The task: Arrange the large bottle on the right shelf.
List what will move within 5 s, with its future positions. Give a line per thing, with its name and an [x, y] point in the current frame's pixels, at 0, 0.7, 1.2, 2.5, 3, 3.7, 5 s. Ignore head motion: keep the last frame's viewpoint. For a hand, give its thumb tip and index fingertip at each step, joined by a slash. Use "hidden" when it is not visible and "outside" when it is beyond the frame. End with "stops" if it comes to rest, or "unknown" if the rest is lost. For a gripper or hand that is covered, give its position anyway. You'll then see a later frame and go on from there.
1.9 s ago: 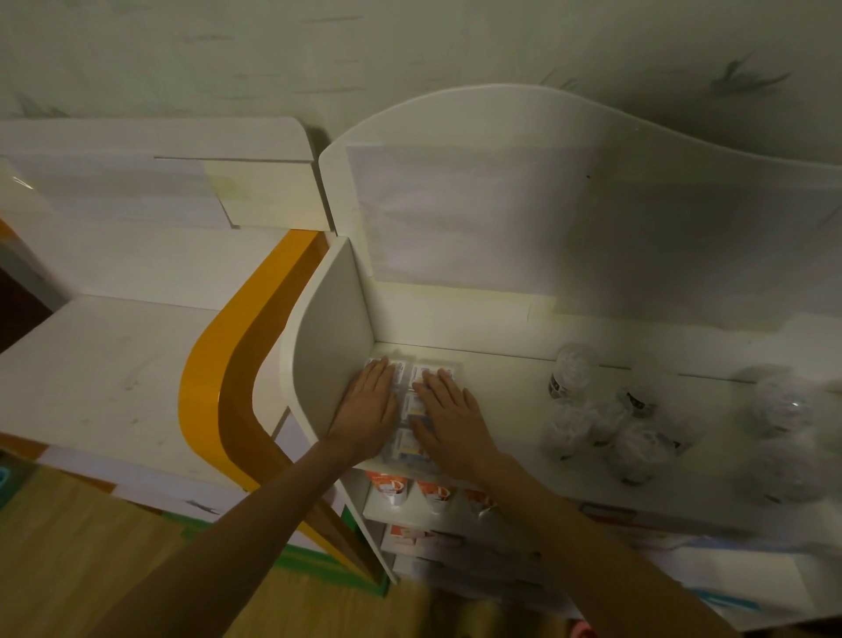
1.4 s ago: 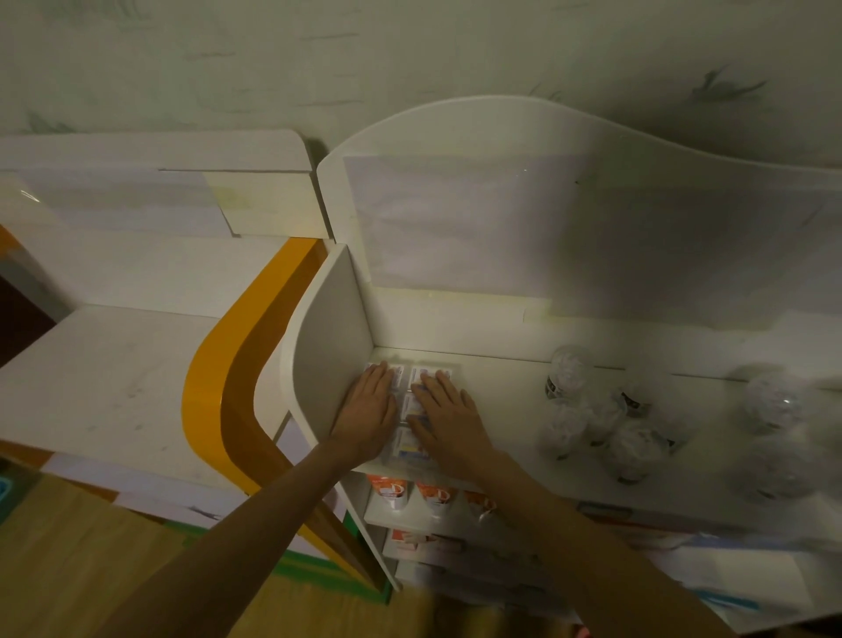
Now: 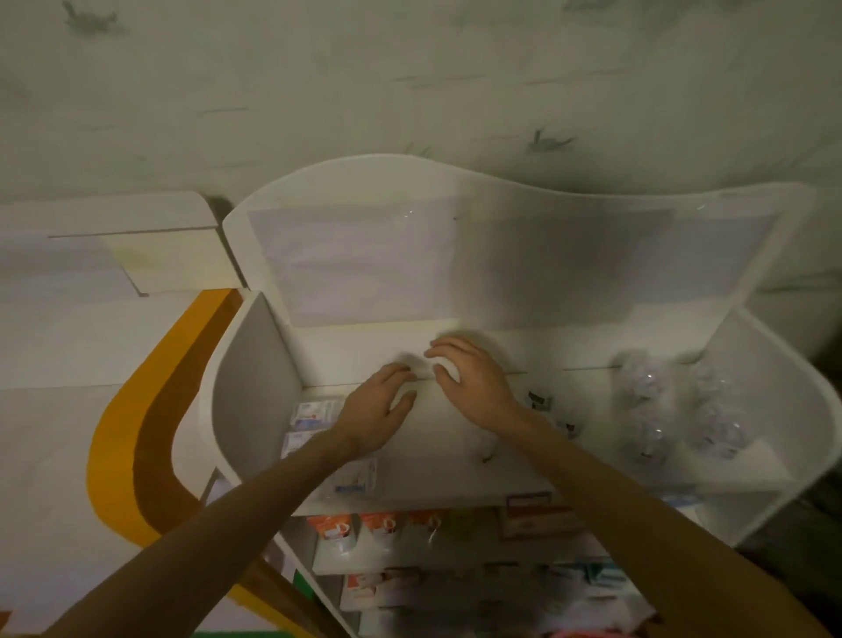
small clear bottle with dark label: [484, 384] [484, 384] [470, 381] [435, 406] [440, 410] hidden [428, 406]
small clear bottle with dark label: [484, 443] [484, 443] [484, 443] [484, 443] [484, 443] [469, 439] [433, 459]
small clear bottle with dark label: [511, 422] [511, 422] [511, 422] [511, 422] [511, 422] [511, 422] [502, 456]
small clear bottle with dark label: [537, 395] [537, 395] [538, 383] [482, 396] [491, 394] [491, 394] [482, 397]
left hand: [413, 392]/[415, 378] [477, 387]/[497, 354] [474, 388]/[475, 352] [444, 410]/[433, 377] [458, 397]/[451, 372] [474, 456]/[472, 411] [434, 461]/[434, 417]
right hand: [439, 365]/[429, 355] [542, 381]/[548, 352] [526, 383]/[532, 365] [477, 401]/[477, 373] [490, 396]/[488, 366] [501, 407]/[510, 373] [484, 448]/[529, 428]

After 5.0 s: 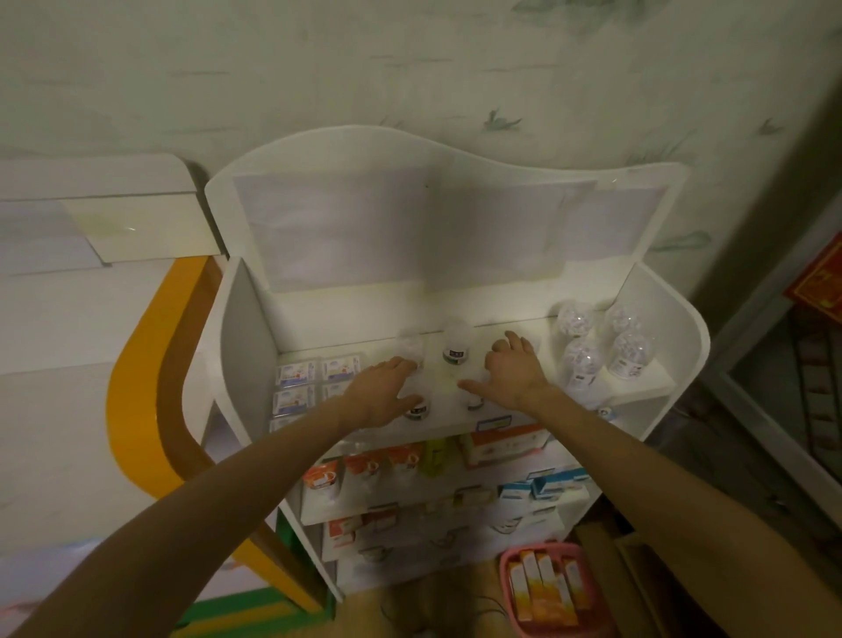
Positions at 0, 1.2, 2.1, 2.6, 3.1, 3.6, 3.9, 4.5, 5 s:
small clear bottle with dark label: [410, 353] [413, 357] [437, 355] stops
small clear bottle with dark label: [457, 342] [457, 342] [461, 339] [465, 344] [469, 346] [483, 341] [483, 341] [490, 343] [474, 343]
small clear bottle with dark label: [507, 380] [507, 380] [507, 380] [507, 380] [507, 380] [511, 380] [524, 377] stops
small clear bottle with dark label: hidden [536, 354] [518, 346] [515, 341] [515, 341] [519, 337] [523, 335] [524, 338] [511, 340]
left hand: [420, 396]/[415, 362] [431, 368]/[425, 347] [462, 339]/[463, 307] [469, 348]/[458, 319] [468, 343]/[453, 310] [490, 355]/[483, 336] [492, 388]/[485, 361] [496, 344]/[489, 334] [465, 348]/[459, 321]
right hand: [461, 382]/[492, 366] [525, 351]/[535, 337] [521, 345]/[518, 323] [523, 341]/[512, 321] [515, 338]/[507, 320] [514, 384]/[497, 355] [525, 383]/[519, 354] [528, 332]/[528, 325] [506, 341]/[507, 319]

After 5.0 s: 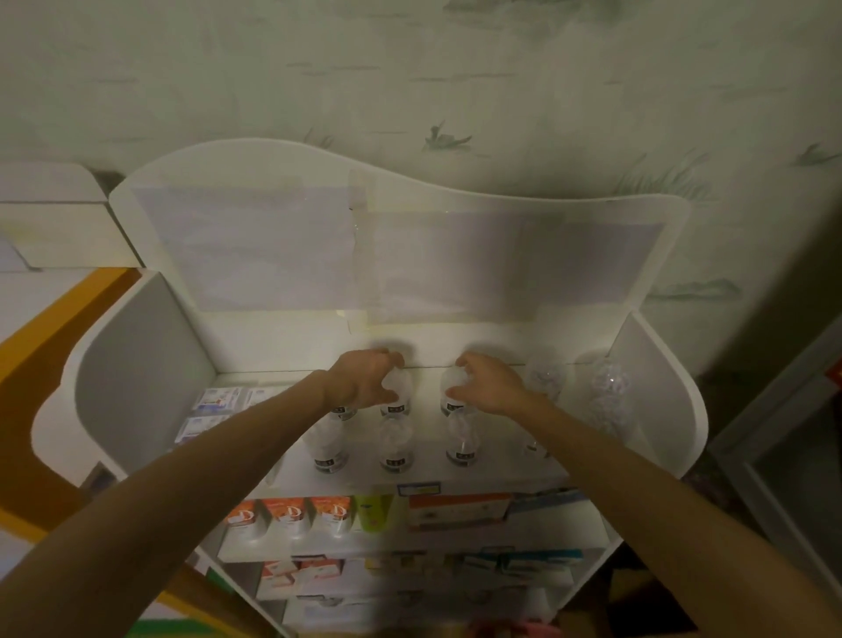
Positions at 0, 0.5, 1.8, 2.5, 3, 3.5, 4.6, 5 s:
left hand: [397, 395]/[401, 362] [414, 385]/[419, 358] [414, 450]/[414, 418] [395, 397]/[399, 363] [395, 400]/[401, 362] [423, 398]/[432, 375] [554, 434]/[550, 388] [541, 437]/[535, 395]
right hand: [448, 392]/[459, 365] [458, 380]/[466, 353] [452, 440]/[458, 406] [450, 392]/[462, 367] [451, 397]/[462, 366] [475, 386]/[476, 359] [608, 429]/[607, 389] [605, 435]/[607, 388]

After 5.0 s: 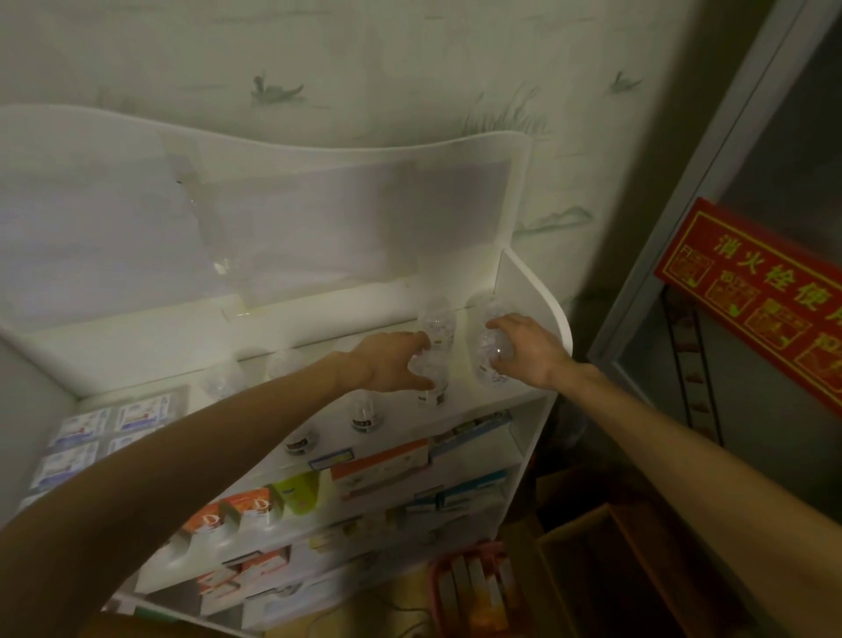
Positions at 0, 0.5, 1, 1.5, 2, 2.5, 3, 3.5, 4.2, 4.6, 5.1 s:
large clear round bottle: [429, 374] [422, 376] [410, 372] [406, 356] [400, 333] [470, 304] [512, 352] stops
large clear round bottle: [492, 355] [480, 358] [464, 368] [458, 371] stops
left hand: [435, 381]/[427, 344] [428, 381]/[420, 342] [416, 373]/[407, 335] [414, 360]/[402, 322] [407, 339]/[397, 300] [482, 310]/[469, 272] [523, 361]/[513, 323] [487, 314]/[480, 297] [479, 304]/[475, 298] [489, 322]/[481, 314] [507, 344]/[495, 340]
right hand: [491, 365]/[488, 323] [471, 364]/[475, 324] [456, 380]/[456, 338] [452, 383]/[454, 341] [491, 366]/[492, 323] [537, 315]/[523, 284] [523, 286]/[512, 267] [498, 302]/[493, 292] [496, 303]/[498, 300] [517, 297]/[511, 291] [525, 344]/[525, 334]

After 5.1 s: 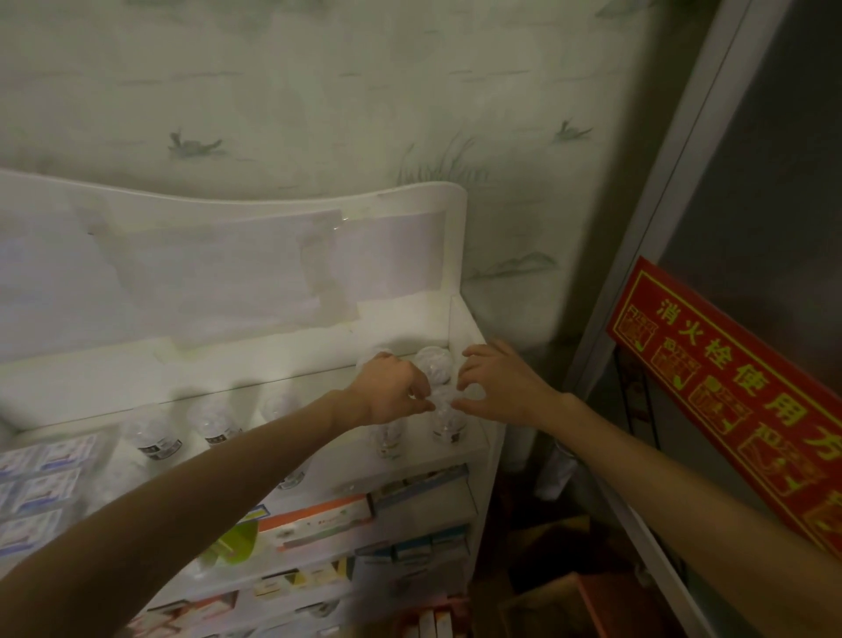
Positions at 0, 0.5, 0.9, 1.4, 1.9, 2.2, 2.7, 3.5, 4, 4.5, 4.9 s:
left hand: [436, 402]/[427, 395] [398, 363]/[394, 360] [372, 373]/[361, 338] [362, 377]/[357, 359] [366, 401]/[359, 384] [377, 413]/[369, 403] [376, 416]/[362, 406] [394, 433]/[381, 395] [397, 433]/[382, 396] [396, 434]/[383, 396] [394, 409]/[379, 384]
right hand: [452, 404]/[459, 391] [442, 368]/[442, 354] [390, 365]/[391, 334] [385, 371]/[387, 358] [398, 387]/[400, 377] [388, 415]/[391, 406] [390, 413]/[390, 401] [442, 423]/[436, 384] [441, 424]/[437, 385] [441, 426]/[438, 388] [434, 403]/[438, 375]

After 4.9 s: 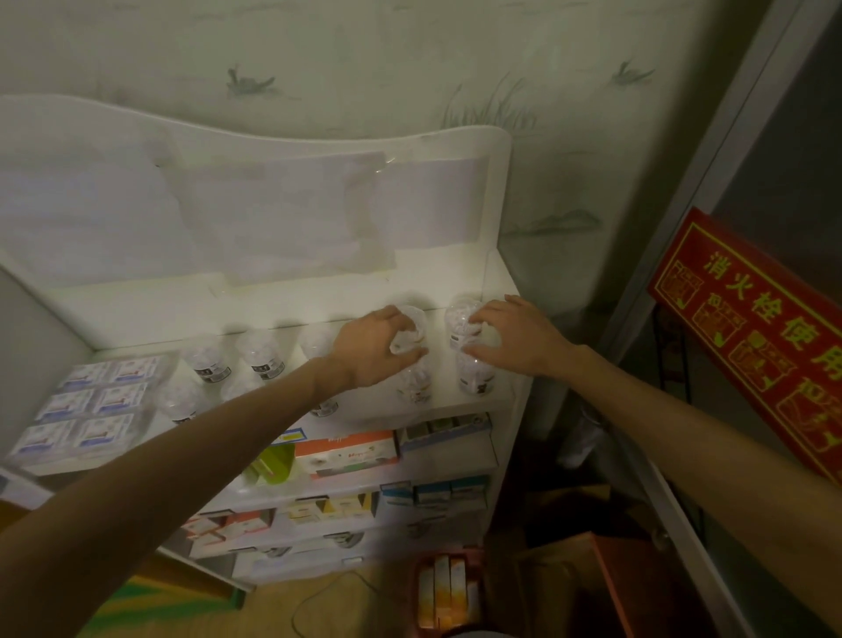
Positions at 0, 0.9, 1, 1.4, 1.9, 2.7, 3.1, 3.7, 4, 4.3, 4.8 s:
left hand: [425, 348]/[412, 326] [413, 328]/[404, 301] [413, 328]/[403, 301] [407, 322]/[399, 297] [417, 373]/[409, 337] [418, 374]/[408, 341] [419, 375]/[408, 337] [302, 331]/[292, 312] [217, 361]/[209, 341] [181, 396]/[181, 367] [169, 417]/[168, 374]
right hand: [464, 346]/[470, 322] [469, 321]/[461, 299] [469, 321]/[460, 299] [463, 319]/[460, 295] [461, 358]/[457, 326] [465, 371]/[459, 333] [462, 373]/[457, 332] [380, 328]/[375, 299] [300, 347]/[302, 319] [243, 384]/[255, 350] [223, 416]/[239, 375]

